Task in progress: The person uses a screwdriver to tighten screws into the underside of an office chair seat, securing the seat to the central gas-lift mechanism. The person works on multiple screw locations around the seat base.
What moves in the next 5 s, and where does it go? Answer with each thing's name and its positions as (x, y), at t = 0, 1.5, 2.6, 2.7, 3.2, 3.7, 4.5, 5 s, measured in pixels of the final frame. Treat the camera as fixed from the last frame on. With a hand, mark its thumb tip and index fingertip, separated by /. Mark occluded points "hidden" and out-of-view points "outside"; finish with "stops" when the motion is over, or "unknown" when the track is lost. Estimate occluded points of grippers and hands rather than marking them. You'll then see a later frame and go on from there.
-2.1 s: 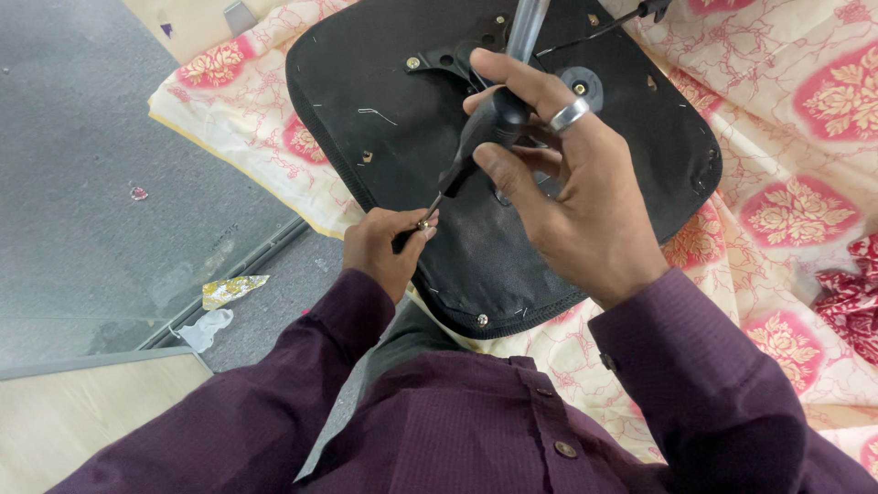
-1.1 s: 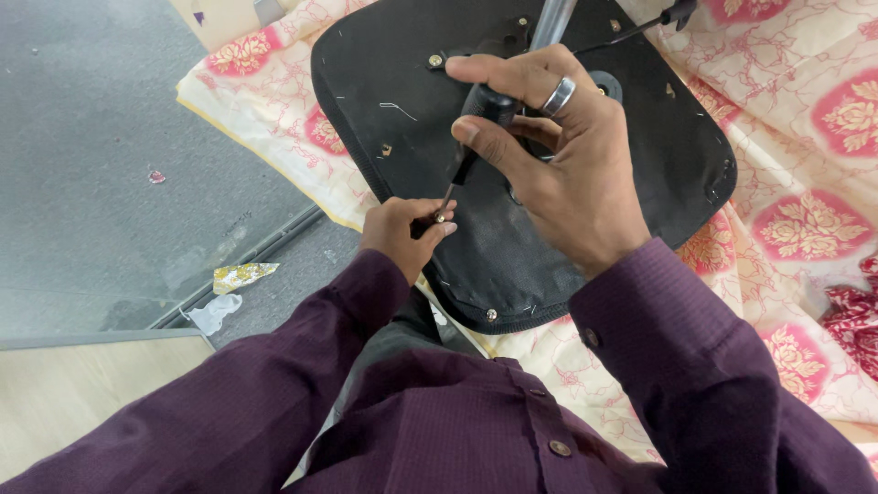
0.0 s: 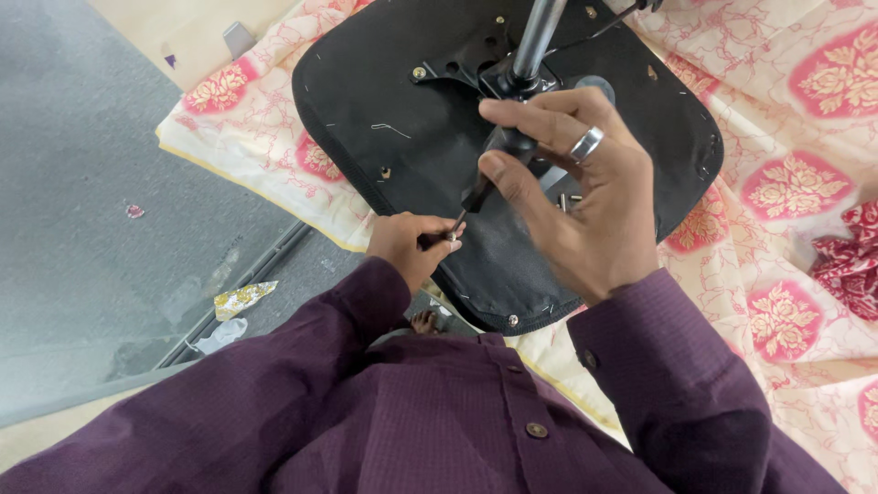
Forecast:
black-handled screwdriver: (494, 169) (482, 176) (490, 173) (492, 168) (491, 164) (457, 169) stops
left hand: (457, 246)/(458, 225) (444, 258)/(455, 232) (452, 258)/(454, 234) (452, 257)/(453, 236) (450, 257)/(453, 241) stops
right hand: (487, 160)/(486, 99) (475, 158)/(486, 106) (467, 169)/(483, 109) (480, 169)/(493, 100) (486, 152)/(495, 73) (443, 164)/(447, 95) (470, 167)/(444, 90) (458, 157)/(450, 89)

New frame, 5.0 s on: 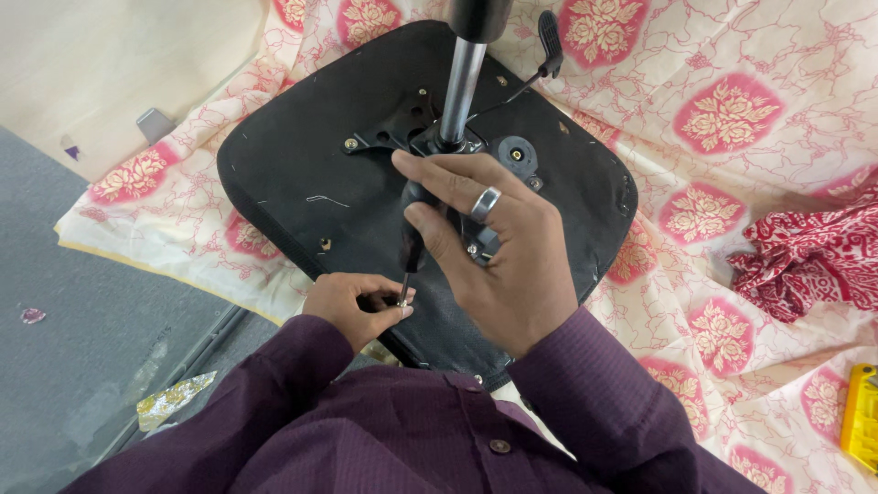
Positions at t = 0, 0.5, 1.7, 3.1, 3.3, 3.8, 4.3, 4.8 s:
right hand: (417, 219)/(404, 161) (396, 229)/(397, 176) (394, 239)/(388, 186) (397, 233)/(394, 183) (411, 230)/(385, 178) (391, 236)/(396, 184) (396, 244)/(375, 188) (420, 238)/(386, 176)

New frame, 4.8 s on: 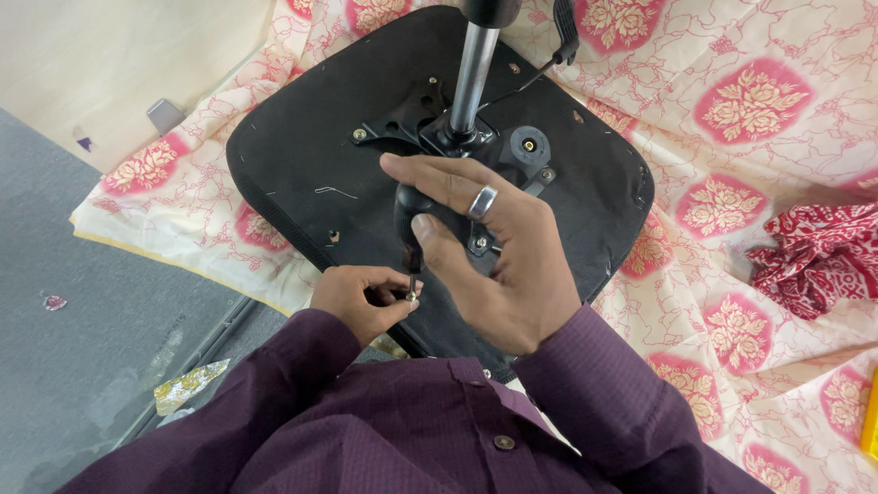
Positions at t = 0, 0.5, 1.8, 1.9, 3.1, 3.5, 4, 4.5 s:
right hand: (427, 232)/(393, 167) (398, 227)/(385, 169) (419, 223)/(396, 155) (399, 226)/(382, 166) (418, 239)/(423, 188) (429, 240)/(404, 188) (423, 219)/(405, 170) (426, 219)/(408, 173)

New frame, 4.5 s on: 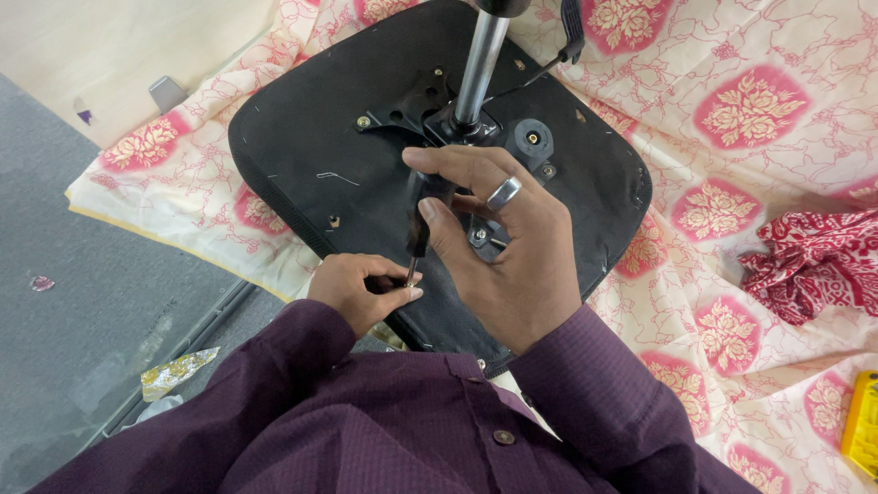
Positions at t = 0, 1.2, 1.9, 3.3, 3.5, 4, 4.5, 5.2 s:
right hand: (429, 207)/(414, 160) (414, 204)/(405, 154) (421, 216)/(415, 156) (420, 211)/(407, 155) (446, 199)/(414, 129) (410, 218)/(409, 155) (453, 218)/(431, 162) (411, 225)/(409, 166)

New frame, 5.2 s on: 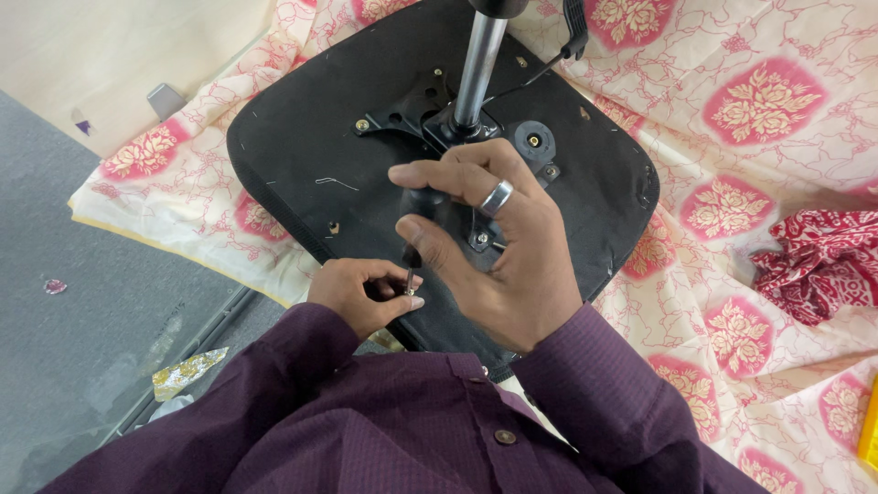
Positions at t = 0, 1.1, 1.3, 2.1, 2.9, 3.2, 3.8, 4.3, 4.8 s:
black-handled screwdriver: (416, 231) (420, 223) (426, 227) (433, 217) (418, 225) (423, 216) (417, 222) (405, 230) (406, 228)
left hand: (419, 304)/(415, 283) (416, 304)/(413, 283) (416, 301)/(415, 277) (417, 294)/(416, 273) (413, 302)/(413, 283) (414, 298)/(411, 284) (421, 301)/(413, 277) (411, 297)/(399, 266) (406, 304)/(398, 283)
right hand: (404, 232)/(399, 172) (429, 209)/(404, 160) (414, 223)/(412, 169) (445, 220)/(433, 162) (402, 223)/(405, 178) (418, 206)/(408, 152) (422, 233)/(420, 182) (413, 236)/(379, 172) (393, 236)/(395, 173)

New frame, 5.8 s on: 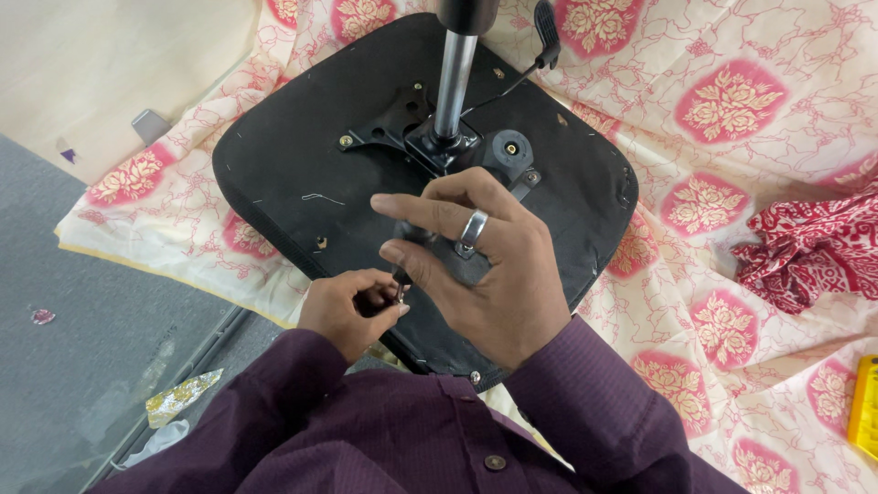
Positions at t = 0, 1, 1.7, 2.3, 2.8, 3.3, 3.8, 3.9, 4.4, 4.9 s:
left hand: (405, 310)/(399, 285) (402, 318)/(405, 299) (410, 318)/(398, 295) (402, 317)/(402, 295) (407, 315)/(402, 293) (403, 315)/(396, 295) (403, 316)/(391, 304) (403, 315)/(399, 295) (402, 312)/(392, 300) (405, 312)/(398, 290)
right hand: (394, 253)/(384, 194) (400, 244)/(391, 179) (394, 253)/(395, 189) (394, 241)/(379, 202) (400, 242)/(402, 196) (423, 251)/(393, 199) (398, 249)/(374, 202) (384, 248)/(375, 204) (401, 255)/(383, 199) (415, 245)/(382, 193)

